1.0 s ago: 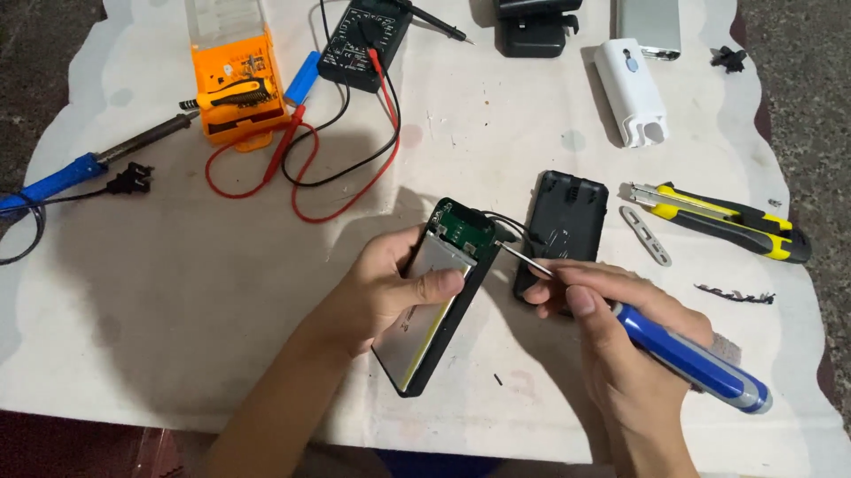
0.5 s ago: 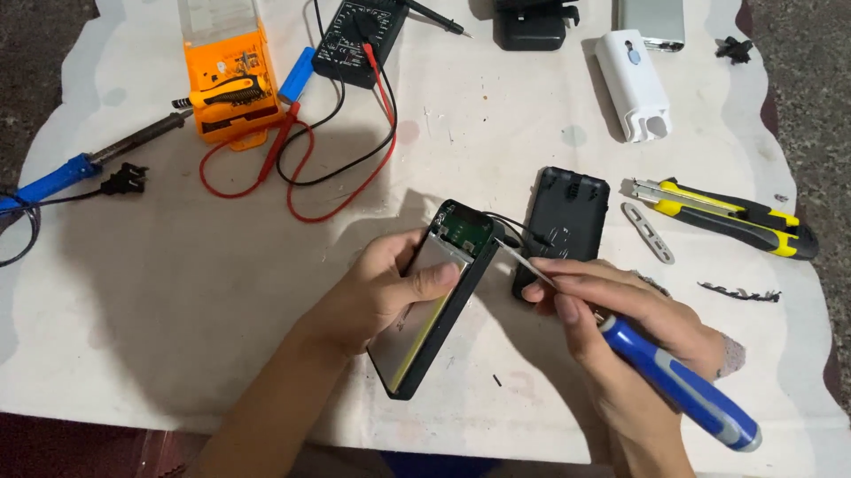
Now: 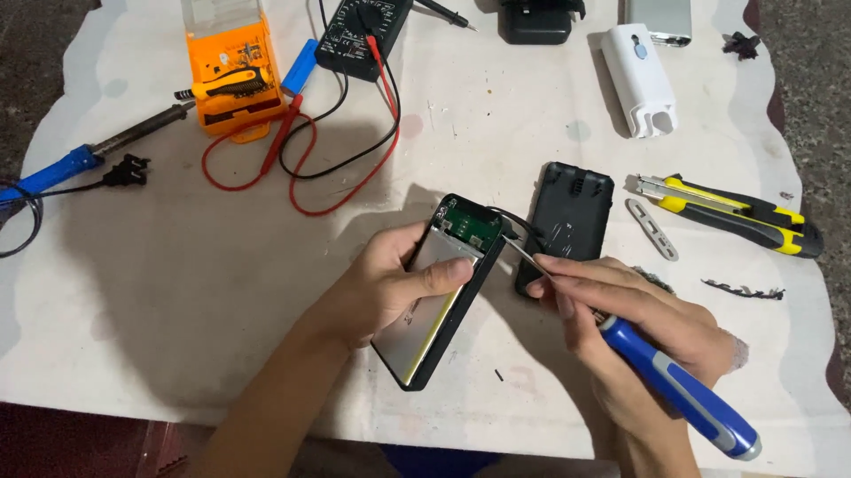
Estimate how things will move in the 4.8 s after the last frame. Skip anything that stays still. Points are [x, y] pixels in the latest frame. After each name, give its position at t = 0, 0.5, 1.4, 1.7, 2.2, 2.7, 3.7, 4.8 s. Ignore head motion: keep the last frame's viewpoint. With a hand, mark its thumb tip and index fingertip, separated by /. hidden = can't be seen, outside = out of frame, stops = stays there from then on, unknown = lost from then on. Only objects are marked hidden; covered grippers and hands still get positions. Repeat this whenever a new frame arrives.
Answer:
opened black power bank with exposed battery and circuit board: [439, 292] [443, 291] [449, 304] [450, 299] [454, 300] [452, 300] [455, 301] [459, 303]
blue and gray screwdriver: [630, 345] [645, 340] [664, 327] [669, 308] [658, 293] [654, 288] [659, 293] [610, 330]
left hand: [469, 264]/[456, 270] [476, 267]/[464, 270] [471, 250]/[447, 272] [474, 254]/[468, 253] [482, 271]/[468, 254] [481, 271]/[459, 268] [482, 273]/[460, 269] [491, 281]/[456, 269]
right hand: [638, 356]/[562, 286] [582, 297]/[564, 281] [591, 296]/[580, 283] [600, 278]/[586, 277] [603, 270]/[580, 279] [610, 267]/[590, 278] [612, 270]/[592, 282] [547, 293]/[530, 295]

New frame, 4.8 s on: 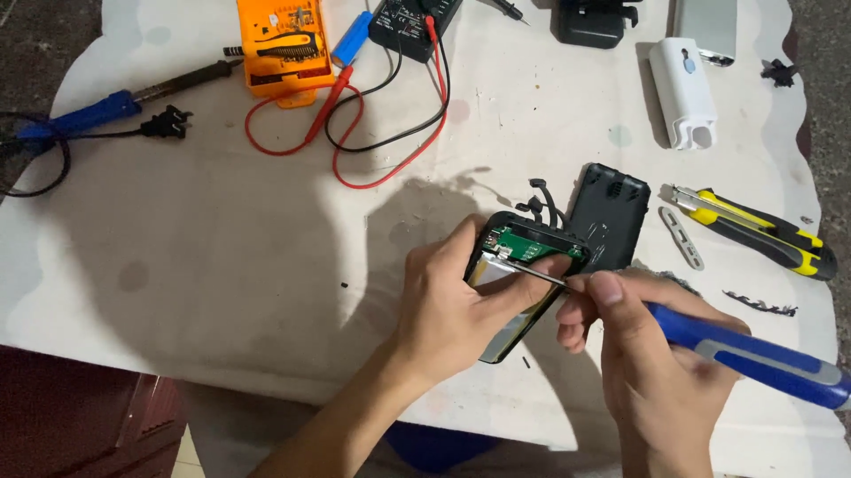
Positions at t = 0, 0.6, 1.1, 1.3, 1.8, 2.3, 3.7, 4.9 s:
opened black power bank with exposed battery and circuit board: [517, 287] [519, 285] [519, 286] [518, 286] [525, 284] [535, 293] [536, 293] [487, 274]
blue and gray screwdriver: [668, 325] [677, 334] [663, 360] [659, 359] [701, 346] [680, 370] [694, 350] [619, 253]
left hand: [553, 269]/[517, 254] [554, 270]/[511, 262] [565, 267]/[489, 273] [562, 265]/[495, 269] [555, 274]/[514, 253] [570, 284]/[512, 271] [574, 278]/[522, 271] [478, 255]/[490, 225]
right hand: [604, 285]/[586, 286] [611, 294]/[594, 297] [585, 287]/[566, 319] [581, 296]/[564, 324] [641, 299]/[612, 316] [605, 305]/[584, 349] [642, 293]/[606, 312] [616, 272]/[631, 244]

